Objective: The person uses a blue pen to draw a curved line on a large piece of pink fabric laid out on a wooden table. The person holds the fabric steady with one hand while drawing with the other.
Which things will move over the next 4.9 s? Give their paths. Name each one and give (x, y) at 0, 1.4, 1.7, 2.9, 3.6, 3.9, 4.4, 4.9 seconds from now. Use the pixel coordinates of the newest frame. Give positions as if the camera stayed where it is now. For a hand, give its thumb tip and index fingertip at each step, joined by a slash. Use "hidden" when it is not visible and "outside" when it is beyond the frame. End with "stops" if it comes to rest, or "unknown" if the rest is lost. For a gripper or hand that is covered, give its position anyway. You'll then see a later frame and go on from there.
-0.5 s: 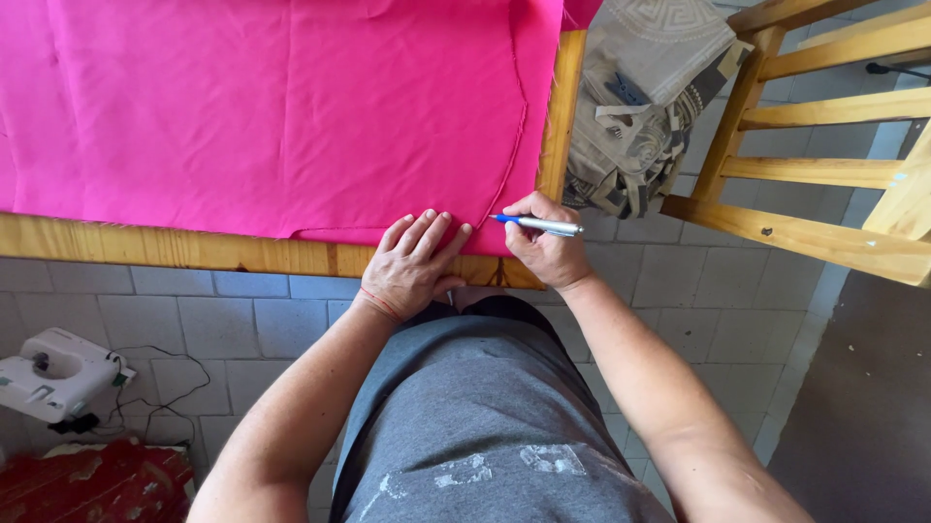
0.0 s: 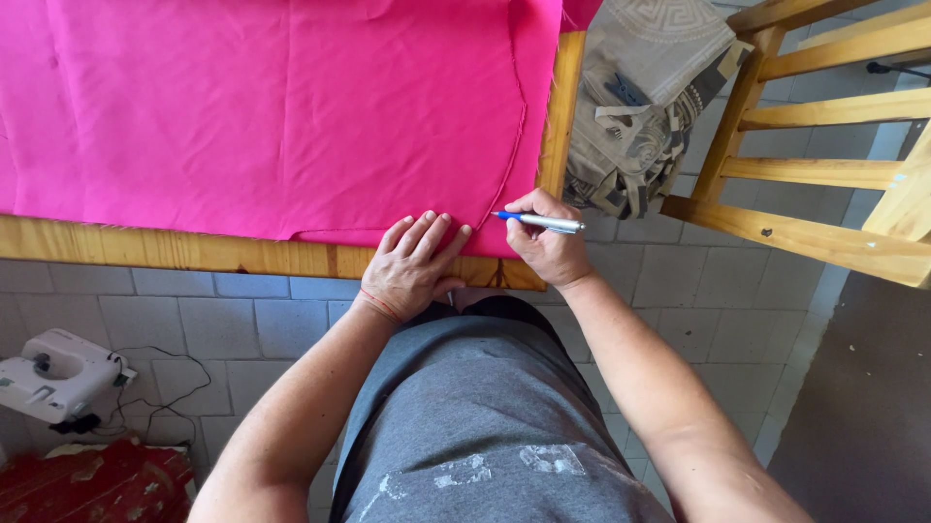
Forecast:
blue and silver pen: (540, 221) (550, 203) (554, 198) (560, 184) (565, 179) (567, 173) (568, 167) (570, 164)
right hand: (509, 217)/(503, 208) (522, 198)/(520, 190) (523, 195)/(522, 187) (533, 178)/(534, 172) (537, 170)/(537, 162) (539, 164)/(539, 157) (540, 159)/(540, 153) (541, 153)/(542, 149)

